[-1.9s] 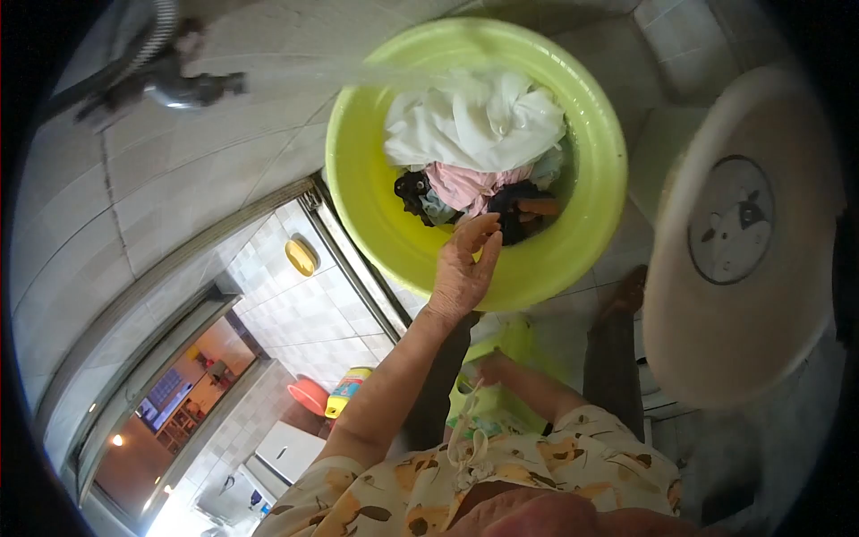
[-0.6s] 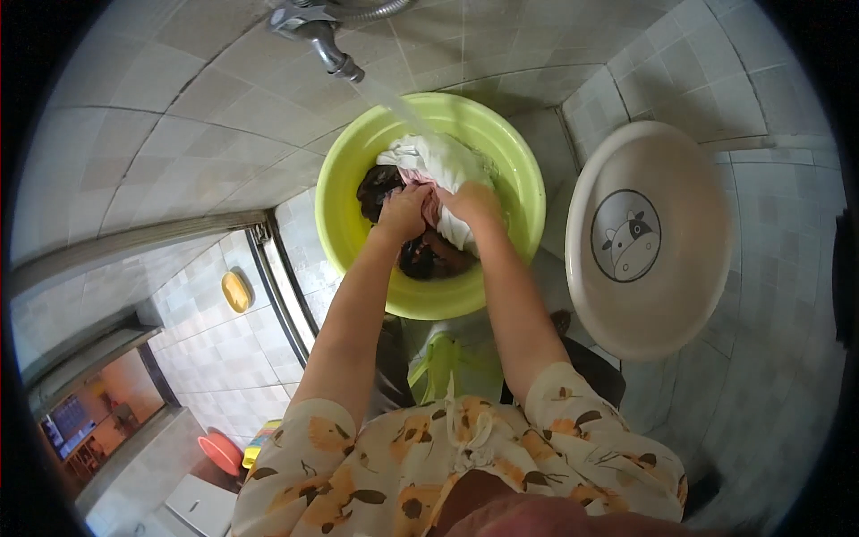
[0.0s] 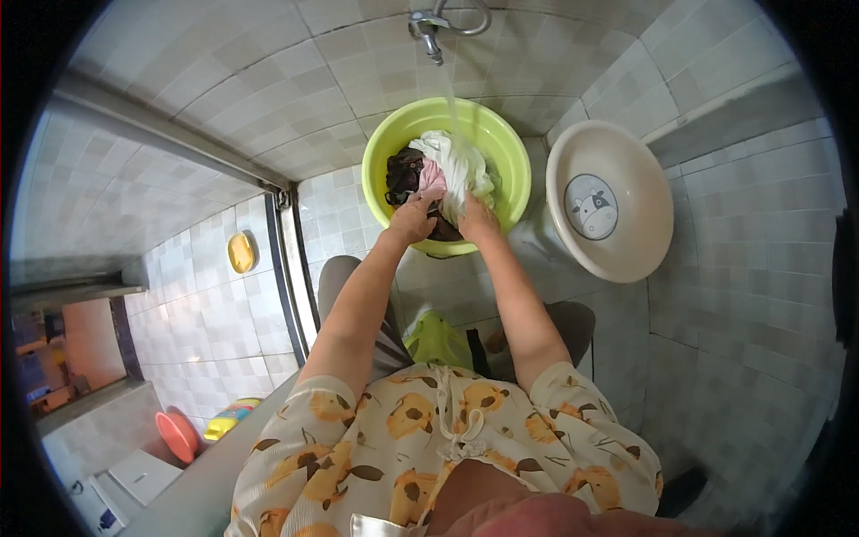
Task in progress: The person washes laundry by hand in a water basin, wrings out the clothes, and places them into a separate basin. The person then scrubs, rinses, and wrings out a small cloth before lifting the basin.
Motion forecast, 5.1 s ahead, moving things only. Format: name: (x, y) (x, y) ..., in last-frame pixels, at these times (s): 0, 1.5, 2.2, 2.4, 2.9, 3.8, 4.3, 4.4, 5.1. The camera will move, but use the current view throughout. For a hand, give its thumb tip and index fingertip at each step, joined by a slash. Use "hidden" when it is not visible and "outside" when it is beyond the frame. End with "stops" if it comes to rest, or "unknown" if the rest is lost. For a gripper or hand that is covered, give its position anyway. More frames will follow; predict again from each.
pink garment: (431, 177) (428, 177) (460, 214) (460, 197) (435, 167) (464, 196) (466, 198) (447, 208) (442, 199)
dark maroon patterned garment: (404, 172) (404, 172) (427, 174) (433, 175) (449, 177) (438, 201) (434, 212) (412, 209) (407, 209)
white garment: (458, 166) (448, 157) (476, 226) (470, 227) (440, 158) stops
black and brown garment: (443, 228) hidden (420, 173) (437, 227) stops
left hand: (432, 220)/(435, 197) (447, 229)/(441, 215) (449, 237)/(445, 219) (446, 239)/(442, 226) (435, 219)/(426, 212) (444, 239)/(437, 228) (448, 226)/(438, 219) (449, 222)/(440, 216) (425, 185)/(415, 179)
right hand: (462, 212)/(463, 194) (458, 208)/(429, 192) (472, 196)/(480, 199) (469, 207)/(479, 211) (448, 186)/(461, 199) (447, 205)/(452, 204) (467, 209)/(474, 207) (463, 203)/(473, 203) (470, 180)/(472, 172)

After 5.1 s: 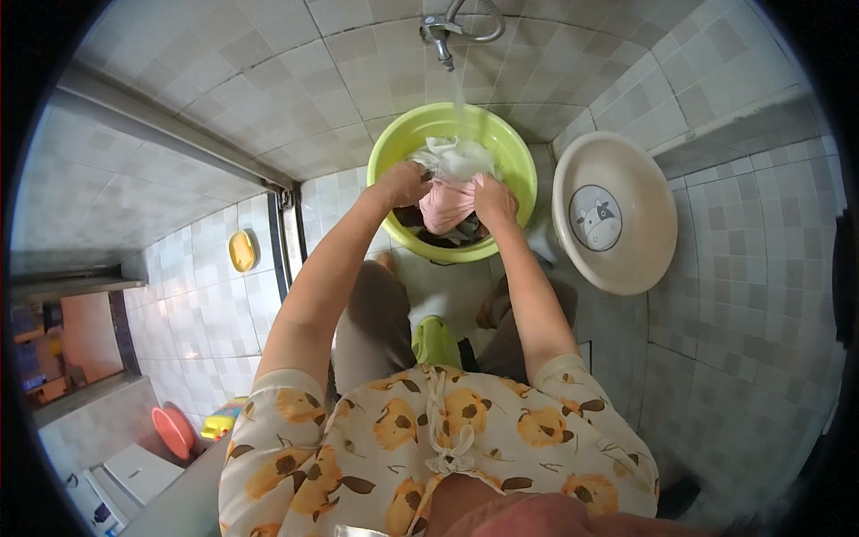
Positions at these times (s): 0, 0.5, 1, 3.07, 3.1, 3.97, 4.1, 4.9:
pink garment: (447, 204) (441, 208) (445, 211) (468, 188) (466, 188) (461, 190) (475, 186) (475, 141)
dark maroon patterned garment: (411, 213) (403, 188) (401, 212) (413, 173) (411, 173) (403, 165) stops
left hand: (431, 189)/(420, 182) (435, 225)/(429, 181) (434, 200)/(429, 193) (434, 231)/(438, 183) (434, 233)/(437, 184) (426, 216)/(422, 213) (438, 212)/(434, 209) (446, 146)/(447, 139)
right hand: (476, 186)/(478, 177) (450, 217)/(449, 174) (439, 197)/(451, 194) (447, 211)/(465, 173) (448, 212)/(464, 175) (456, 201)/(460, 195) (472, 187)/(478, 183) (496, 106)/(491, 105)

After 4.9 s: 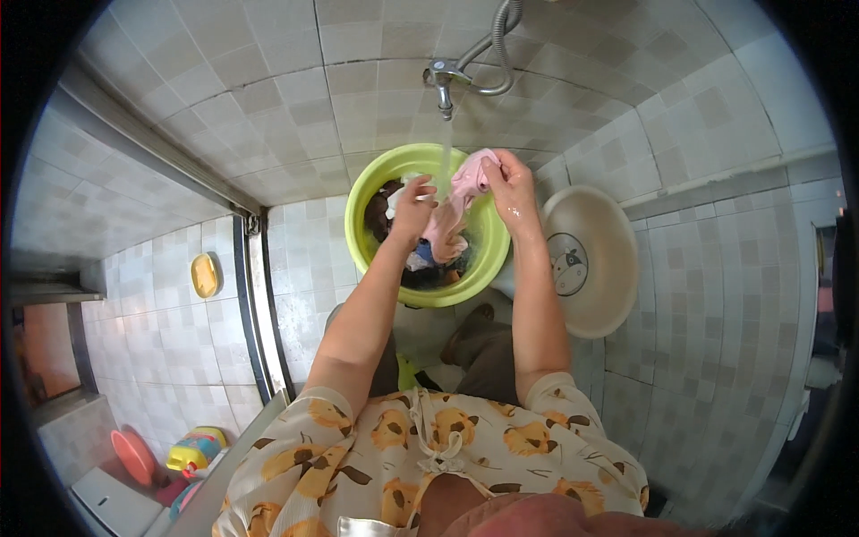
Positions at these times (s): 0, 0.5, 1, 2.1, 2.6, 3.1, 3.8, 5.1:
pink garment: (460, 192) (431, 200) (435, 187) (426, 185) (441, 214) (387, 220) (445, 200) (436, 195)
left hand: (425, 190)/(426, 182) (424, 189)/(414, 193) (396, 158)/(399, 159) (424, 185)/(406, 182) (421, 181)/(401, 181) (410, 186)/(426, 185) (418, 176)/(402, 179) (402, 169)/(390, 171)
right hand: (484, 160)/(478, 157) (468, 181)/(473, 172) (464, 177)/(464, 173) (452, 193)/(463, 177) (437, 211)/(439, 199) (406, 203)/(410, 206) (425, 216)/(432, 192) (444, 61)/(464, 77)

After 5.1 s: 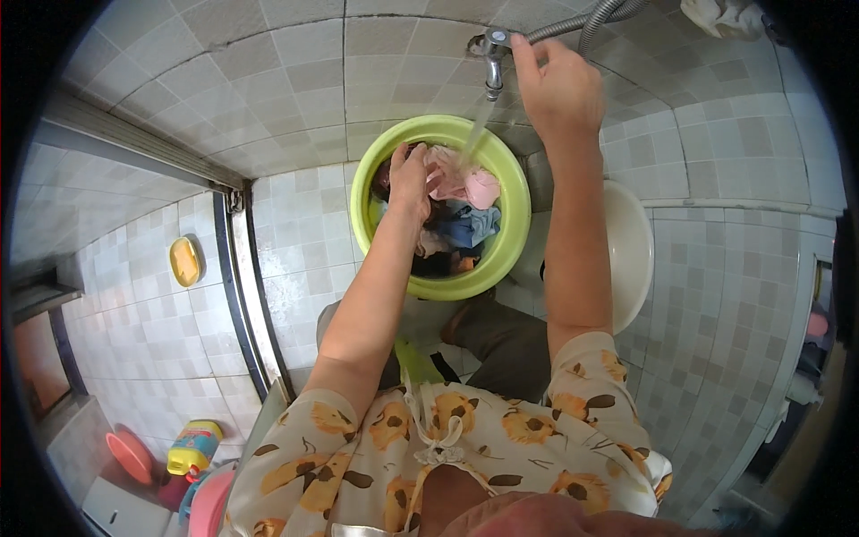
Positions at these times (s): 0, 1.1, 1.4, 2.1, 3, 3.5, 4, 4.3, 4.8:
pink garment: (459, 179) (454, 177) (458, 193) (444, 182) (486, 198) (494, 194) (483, 196) (465, 205) (591, 210)
left hand: (424, 148)/(406, 146) (439, 168)/(420, 167) (431, 164)/(440, 171) (422, 170)/(403, 176) (479, 172)/(496, 170) (485, 157)/(488, 171) (493, 178)/(485, 185) (474, 181)/(467, 191) (599, 209)/(593, 203)
right hand: (517, 37)/(530, 58) (433, 176)/(432, 169) (466, 175)/(462, 170) (436, 187)/(445, 165) (518, 168)/(521, 152) (533, 170)/(494, 159) (493, 170)/(482, 169) (475, 175)/(464, 178) (633, 196)/(608, 198)

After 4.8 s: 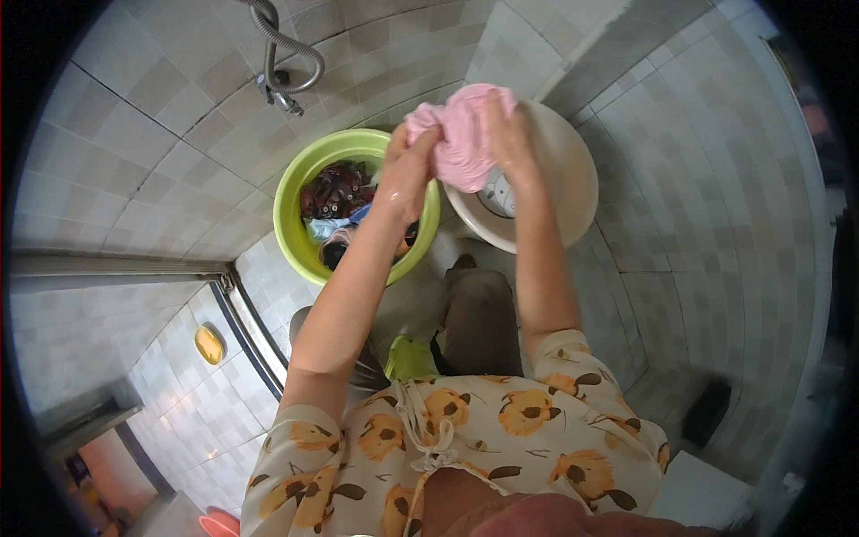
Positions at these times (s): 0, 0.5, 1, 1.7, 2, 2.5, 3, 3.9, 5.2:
pink garment: (466, 134) (522, 182) stops
dark maroon patterned garment: (336, 188) (336, 188) (336, 188) (377, 181) (353, 172) (367, 182) (361, 182) (338, 202) (367, 189)
blue-gray garment: (360, 215) (360, 215) (381, 208) (386, 197) stops
left hand: (439, 128)/(442, 126) (446, 182)/(450, 182) (361, 206)/(368, 207) (372, 193)/(372, 187) (349, 188)/(352, 193) (366, 181)/(371, 178) (310, 186)/(313, 192) (295, 151)/(303, 159) (358, 215)/(345, 190)
right hand: (487, 94)/(486, 114) (493, 147)/(498, 141) (387, 185)/(391, 180) (378, 192)/(383, 191) (366, 146)/(360, 153) (374, 148)/(384, 155) (387, 138)/(383, 132) (373, 200)/(382, 161) (365, 204)/(358, 185)

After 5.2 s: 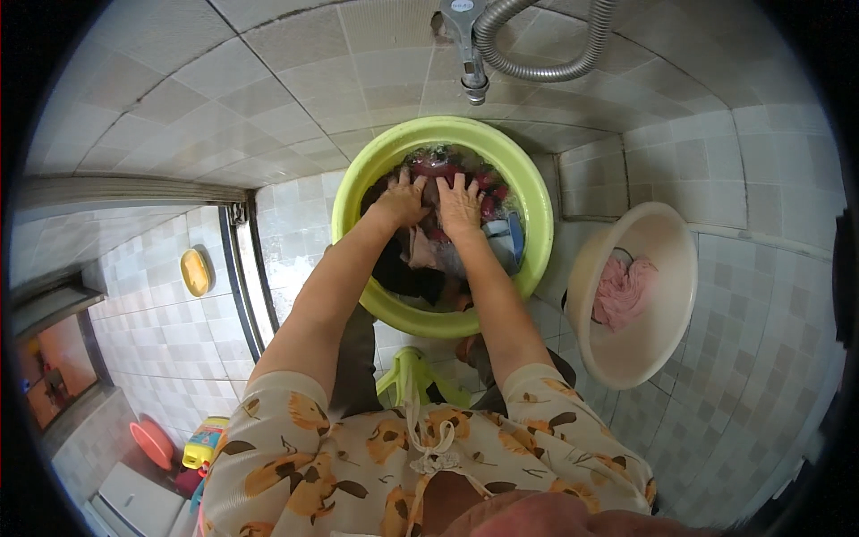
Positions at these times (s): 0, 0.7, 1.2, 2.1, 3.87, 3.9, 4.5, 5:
dark maroon patterned garment: (447, 184) (460, 160) (483, 211) (495, 219) (627, 288) stops
blue-gray garment: (503, 238) (503, 238) (503, 238) (503, 238) (503, 238) (503, 238) (454, 239) (474, 240)
left hand: (426, 212)/(420, 172) (435, 138)/(450, 143) (460, 187)/(481, 185) (468, 196)/(477, 197) (626, 278)/(627, 226) (620, 278)/(621, 226) (444, 265)/(436, 249) (467, 280)/(449, 283)
right hand: (438, 202)/(440, 175) (495, 148)/(485, 128) (526, 193)/(526, 162) (524, 200)/(515, 183) (664, 311)/(681, 291) (666, 307)/(682, 287) (456, 232)/(454, 208) (419, 239)/(416, 215)

